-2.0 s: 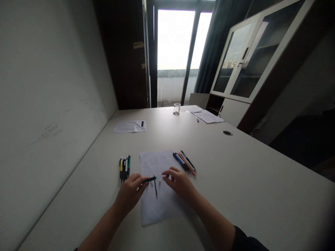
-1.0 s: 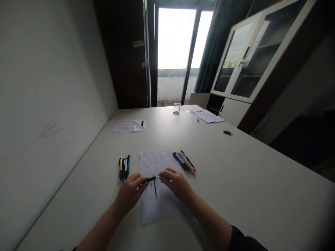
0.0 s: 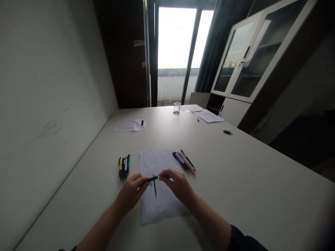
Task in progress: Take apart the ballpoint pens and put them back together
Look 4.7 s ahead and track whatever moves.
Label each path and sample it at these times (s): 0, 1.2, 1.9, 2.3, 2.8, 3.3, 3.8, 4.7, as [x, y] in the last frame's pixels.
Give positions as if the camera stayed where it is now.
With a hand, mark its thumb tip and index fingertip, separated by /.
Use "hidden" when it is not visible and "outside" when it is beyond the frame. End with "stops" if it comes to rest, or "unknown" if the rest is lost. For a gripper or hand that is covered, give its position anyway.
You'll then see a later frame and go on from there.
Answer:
green and black ballpoint pen: [149, 181] [139, 173] [140, 174] [141, 175] [145, 179] [146, 180] stops
thin ink refill: [155, 187] [157, 191] [161, 196] [163, 194] [167, 180] [166, 169] [161, 173] [158, 178]
left hand: [148, 183]/[152, 179] [141, 175]/[143, 177] [141, 176]/[143, 178] [142, 177]/[144, 179] [146, 181]/[148, 179] [146, 182]/[148, 181] stops
right hand: [160, 178]/[160, 177] [159, 189]/[159, 191] [164, 196]/[163, 195] [165, 196]/[163, 195] [170, 176]/[171, 177] [174, 166]/[175, 167] [166, 172]/[167, 173] [160, 178]/[160, 181]

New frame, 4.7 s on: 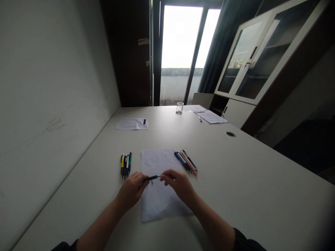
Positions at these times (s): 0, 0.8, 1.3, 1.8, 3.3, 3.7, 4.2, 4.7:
green and black ballpoint pen: [149, 179] [146, 175] [145, 174] [145, 174] [144, 174] [145, 175] [142, 173] [143, 173]
small pen spring: [152, 183] [152, 183] [151, 179] [152, 180] [156, 168] [154, 172] hidden hidden
left hand: [148, 181]/[151, 180] [145, 177]/[147, 175] [144, 177]/[147, 175] [144, 177]/[147, 175] [143, 177]/[146, 175] [144, 177]/[147, 176] [142, 175]/[145, 173] [142, 176]/[145, 175]
right hand: [161, 176]/[161, 180] [158, 176]/[158, 177] [151, 182]/[150, 178] [152, 183]/[152, 179] [159, 167]/[160, 168] [156, 172]/[156, 172] [154, 176]/[152, 175] [151, 183]/[147, 184]

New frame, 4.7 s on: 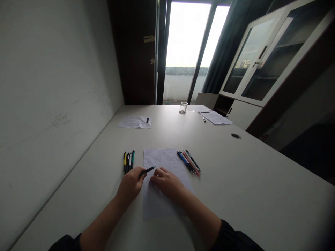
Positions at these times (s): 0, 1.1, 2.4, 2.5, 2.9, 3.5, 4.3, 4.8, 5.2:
green and black ballpoint pen: [146, 172] [147, 173] [150, 174] [150, 175] [150, 175] [150, 176] [155, 181] stops
silver cone pen tip: [151, 181] [157, 169] [158, 172] [159, 173] hidden hidden hidden hidden hidden
left hand: [145, 174]/[148, 173] [146, 176]/[149, 175] [147, 177]/[151, 175] [148, 178]/[151, 176] [148, 178]/[151, 176] [148, 179]/[152, 177] [152, 183]/[155, 181] stops
right hand: [153, 181]/[150, 182] [159, 170]/[157, 169] [158, 173]/[158, 172] [159, 173]/[159, 176] [158, 175]/[158, 172] [159, 176]/[158, 176] [165, 181]/[164, 183] [163, 181]/[164, 183] [165, 181]/[165, 188]

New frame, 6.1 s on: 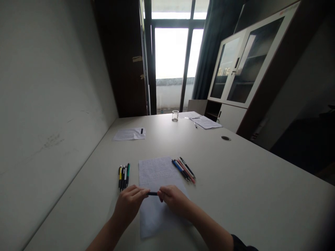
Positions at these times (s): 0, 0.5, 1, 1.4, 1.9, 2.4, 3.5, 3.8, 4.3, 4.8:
green and black ballpoint pen: [151, 194] [153, 191] [157, 189] [168, 184] [170, 184] [169, 183] [171, 180] [171, 179] [172, 179] [166, 176]
silver cone pen tip: hidden hidden hidden [167, 204] [167, 204] [166, 203] [166, 198] [166, 196] [166, 195] [158, 187]
left hand: [147, 195]/[151, 191] [149, 195]/[149, 191] [146, 190]/[143, 184] [139, 183]/[142, 186] [140, 184]/[143, 188] [140, 185]/[143, 189] [140, 184]/[142, 189] [140, 185]/[143, 189] [140, 185]/[143, 189] [145, 190]/[147, 193]
right hand: [158, 192]/[160, 203] [157, 193]/[157, 193] [159, 193]/[152, 185] [168, 178]/[169, 163] [169, 176]/[171, 164] [169, 176]/[172, 164] [172, 173]/[175, 161] stops

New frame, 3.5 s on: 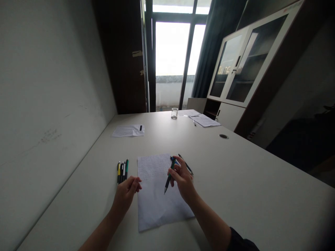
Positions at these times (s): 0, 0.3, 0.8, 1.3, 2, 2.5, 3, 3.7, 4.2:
green and black ballpoint pen: [170, 176] [170, 174] [170, 174] [165, 171] [158, 168] stops
silver cone pen tip: [165, 192] [165, 191] [165, 190] [157, 182] [148, 173] stops
left hand: [139, 180]/[141, 184] [138, 180]/[141, 185] [139, 180]/[141, 185] [144, 185]/[146, 188] [145, 193]/[153, 187] [145, 195]/[152, 183] stops

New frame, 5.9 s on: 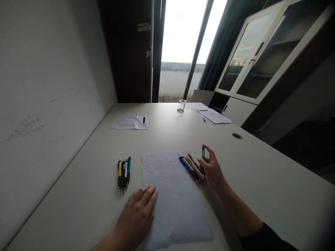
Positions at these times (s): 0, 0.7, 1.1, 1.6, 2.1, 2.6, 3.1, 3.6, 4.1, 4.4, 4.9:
green and black ballpoint pen: [204, 160] [203, 160] [202, 161] [199, 165] stops
yellow and black ballpoint pen: [119, 174] [119, 174] [119, 174] [119, 174] [119, 174] [120, 174] [115, 175] [111, 174] [119, 176] [138, 184] [142, 185]
left hand: [147, 208]/[160, 192] [148, 208]/[160, 192] [148, 208]/[160, 192] [149, 208]/[161, 192] [141, 191]/[147, 187] [120, 176]/[117, 179] [119, 175]/[113, 180] [114, 174]/[111, 176] [123, 176]/[124, 175] [143, 185]/[143, 180] [143, 184]/[130, 168]
right hand: [199, 158]/[204, 148] [199, 157]/[203, 147] [197, 158]/[197, 151] [196, 160]/[194, 157] [202, 157]/[198, 158] [206, 157]/[203, 157] [207, 159]/[204, 157] [204, 161]/[199, 158] [162, 190]/[158, 183] [154, 198]/[152, 198] [156, 201]/[156, 201]

